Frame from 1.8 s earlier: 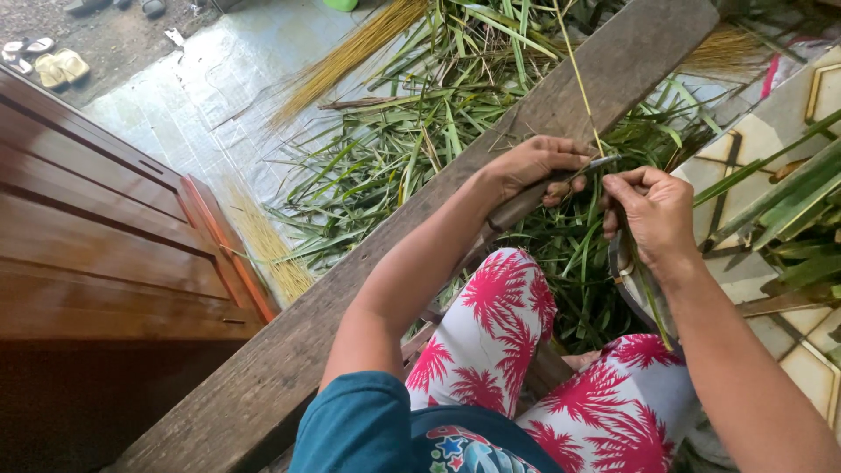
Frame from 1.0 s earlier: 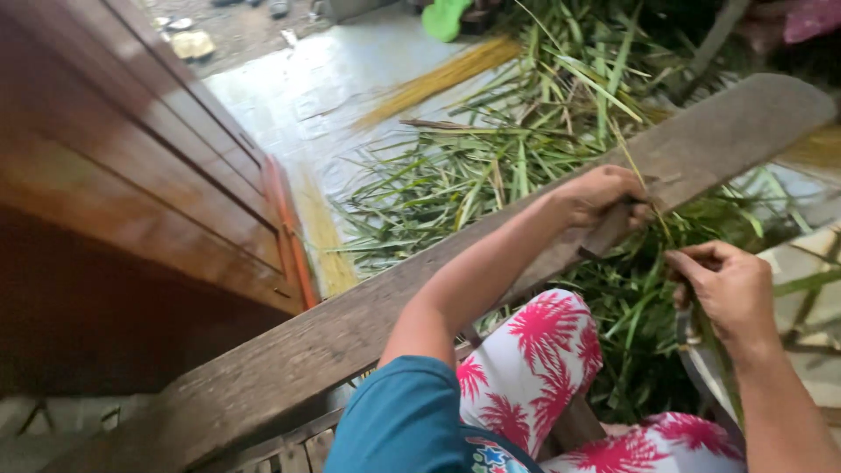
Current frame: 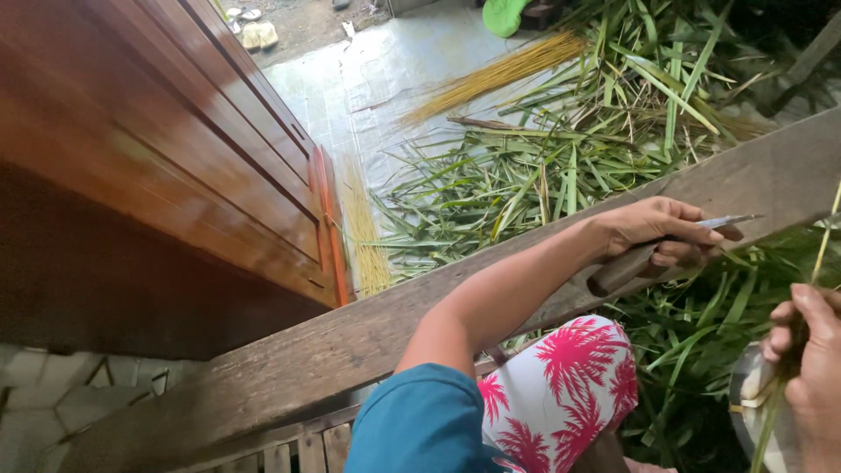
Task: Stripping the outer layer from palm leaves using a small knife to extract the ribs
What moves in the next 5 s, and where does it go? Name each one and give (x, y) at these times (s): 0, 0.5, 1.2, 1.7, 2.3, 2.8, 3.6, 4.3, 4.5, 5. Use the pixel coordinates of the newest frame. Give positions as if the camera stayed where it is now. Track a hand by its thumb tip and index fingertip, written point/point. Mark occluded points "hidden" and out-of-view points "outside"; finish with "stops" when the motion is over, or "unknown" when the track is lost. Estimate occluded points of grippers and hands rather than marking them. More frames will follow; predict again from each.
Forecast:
small knife with wooden handle: (664, 247) (684, 205) (668, 251) (664, 261) (660, 231) (654, 227) (686, 285) (687, 290) stops
thin palm leaf rib: (820, 260) (832, 250) (779, 198) (730, 218) (709, 224) (706, 261) (758, 245) (776, 254) stops
left hand: (713, 241)/(738, 242) (669, 158)/(690, 161) (704, 228)/(710, 245) (704, 245)/(740, 238) (687, 204)/(702, 194) (674, 202)/(686, 192) (730, 268)/(750, 258) (737, 277)/(760, 269) (741, 282)/(765, 275) (740, 272)/(761, 268)
right hand: (796, 286)/(799, 298) (803, 290)/(808, 308) (764, 283)/(764, 292) (741, 300)/(739, 304) (710, 311)/(703, 306) (706, 309)/(703, 338) (744, 291)/(726, 288) (775, 290)/(758, 294) (775, 300)/(761, 300) (769, 294)/(757, 292)

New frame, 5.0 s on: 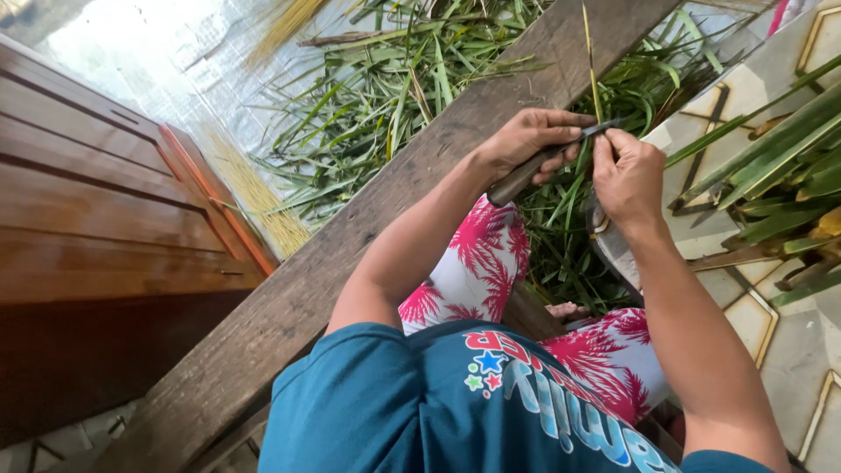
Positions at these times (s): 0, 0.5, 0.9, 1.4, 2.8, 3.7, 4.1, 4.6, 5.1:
small knife with wooden handle: (547, 156) (478, 95) (539, 156) (548, 163) (543, 154) (471, 90) (543, 152) (550, 154) (518, 132)
thin palm leaf rib: (597, 102) (554, 127) (590, 100) (591, 105) (582, 113) (572, 118) (583, 98) (584, 101) (571, 107)
left hand: (576, 128)/(591, 118) (494, 57)/(498, 52) (569, 133)/(583, 118) (578, 138)/(590, 126) (570, 131)/(584, 120) (478, 46)/(493, 39) (575, 127)/(587, 115) (577, 129)/(590, 120) (547, 95)/(554, 86)
right hand: (602, 139)/(594, 139) (562, 159)/(552, 169) (594, 138)/(586, 138) (601, 144)/(606, 137) (593, 147)/(599, 129) (581, 150)/(586, 134) (591, 141)/(595, 132) (593, 141)/(596, 134) (580, 149)/(585, 132)

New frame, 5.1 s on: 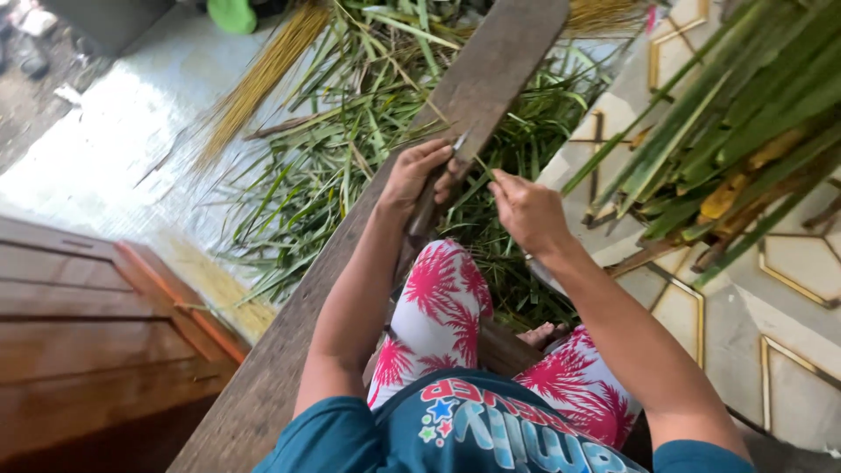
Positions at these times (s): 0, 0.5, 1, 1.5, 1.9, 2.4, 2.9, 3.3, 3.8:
small knife with wooden handle: (436, 184) (403, 185) (462, 195) (456, 188) (425, 176) (454, 196) (463, 198) (453, 192) (406, 167)
thin palm leaf rib: (473, 155) (469, 147) (472, 143) (470, 137) (464, 148) (486, 131) (482, 140) (473, 139) (481, 146)
left hand: (450, 150)/(456, 140) (405, 135)/(415, 145) (477, 169)/(484, 160) (470, 162)/(475, 155) (428, 138)/(434, 131) (469, 168)/(481, 150) (482, 174)/(493, 163) (470, 164)/(480, 155) (400, 128)/(402, 113)
right hand: (491, 187)/(491, 172) (492, 187)/(490, 178) (495, 180)/(494, 174) (497, 175)/(494, 167) (494, 185)/(492, 174) (509, 169)/(499, 175) (505, 172)/(495, 179) (501, 175)/(490, 176) (505, 183)/(496, 182)

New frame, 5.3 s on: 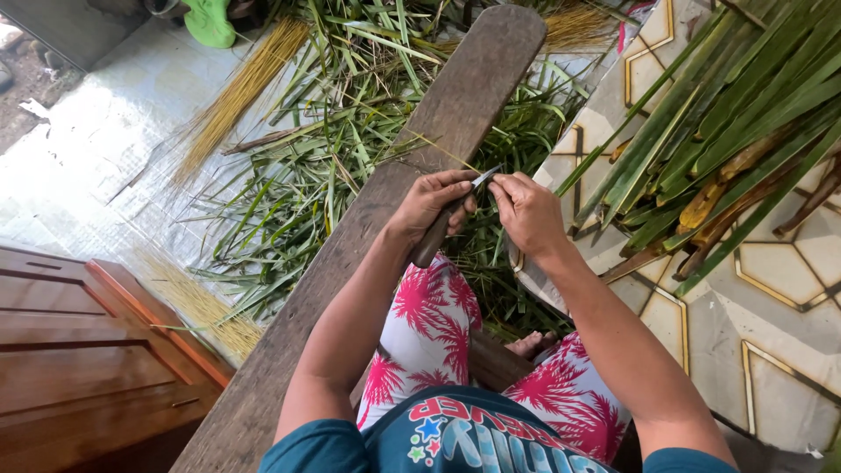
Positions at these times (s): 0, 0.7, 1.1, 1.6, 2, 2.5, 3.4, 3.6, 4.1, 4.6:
small knife with wooden handle: (451, 212) (441, 207) (452, 213) (437, 200) (411, 194) (415, 198) (449, 213) (445, 208) (393, 182) (445, 209)
left hand: (468, 185)/(476, 175) (452, 177)/(458, 164) (470, 187)/(478, 175) (446, 171)/(454, 161) (407, 157)/(412, 153) (415, 160)/(419, 147) (467, 186)/(475, 176) (458, 179)/(466, 168) (382, 148)/(382, 135) (459, 180)/(467, 168)

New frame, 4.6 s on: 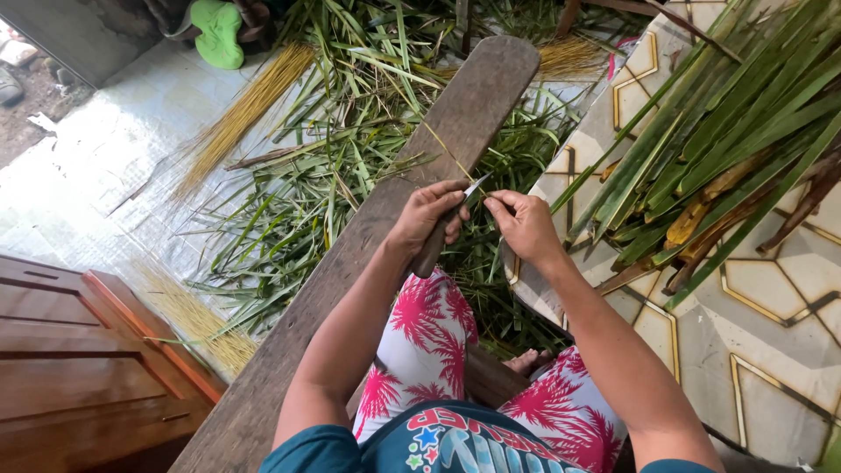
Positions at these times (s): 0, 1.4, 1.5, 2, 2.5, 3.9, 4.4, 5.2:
small knife with wooden handle: (445, 221) (447, 220) (446, 221) (452, 223) (449, 218) (444, 215) (419, 217) (431, 213)
thin palm leaf rib: (463, 169) (461, 186) (460, 187) (458, 182) (458, 179) (459, 176) (490, 160) (462, 183)
left hand: (459, 194)/(467, 183) (462, 193)/(470, 181) (461, 193)/(471, 182) (468, 195)/(474, 191) (464, 192)/(468, 187) (454, 187)/(460, 180) (421, 174)/(425, 162) (434, 179)/(441, 167)
right hand: (489, 203)/(482, 199) (485, 204)/(481, 196) (482, 204)/(480, 197) (485, 202)/(485, 196) (488, 200)/(484, 194) (490, 200)/(485, 194) (508, 190)/(502, 185) (482, 210)/(476, 206)

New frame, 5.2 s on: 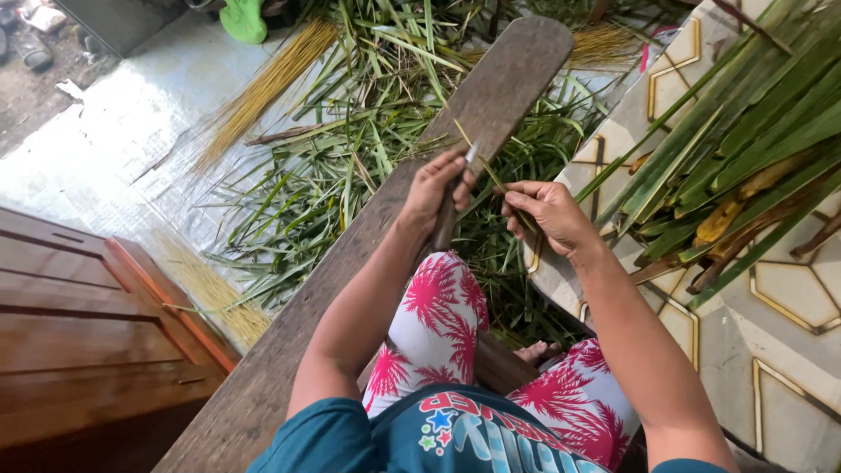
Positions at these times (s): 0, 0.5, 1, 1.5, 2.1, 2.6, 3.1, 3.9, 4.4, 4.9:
small knife with wooden handle: (453, 197) (482, 218) (475, 212) (414, 172) (480, 216) (472, 209) (452, 201) (413, 170) (465, 212) (425, 194)
thin palm leaf rib: (488, 168) (505, 153) (497, 153) (478, 168) (496, 152) (488, 153) (500, 157) (484, 163) (484, 154) (492, 156)
left hand: (459, 163)/(466, 150) (499, 193)/(508, 176) (492, 183)/(501, 172) (407, 142)/(411, 130) (499, 188)/(507, 171) (489, 180)/(497, 173) (466, 171)/(475, 157) (413, 140)/(416, 131) (487, 185)/(495, 175) (430, 146)/(434, 142)
right hand: (507, 196)/(500, 192) (524, 188)/(515, 190) (515, 186)/(507, 184) (505, 198)/(499, 189) (518, 186)/(518, 181) (508, 188)/(505, 184) (516, 189)/(512, 183) (507, 193)/(504, 186) (511, 188)/(505, 186) (514, 190)/(512, 183)

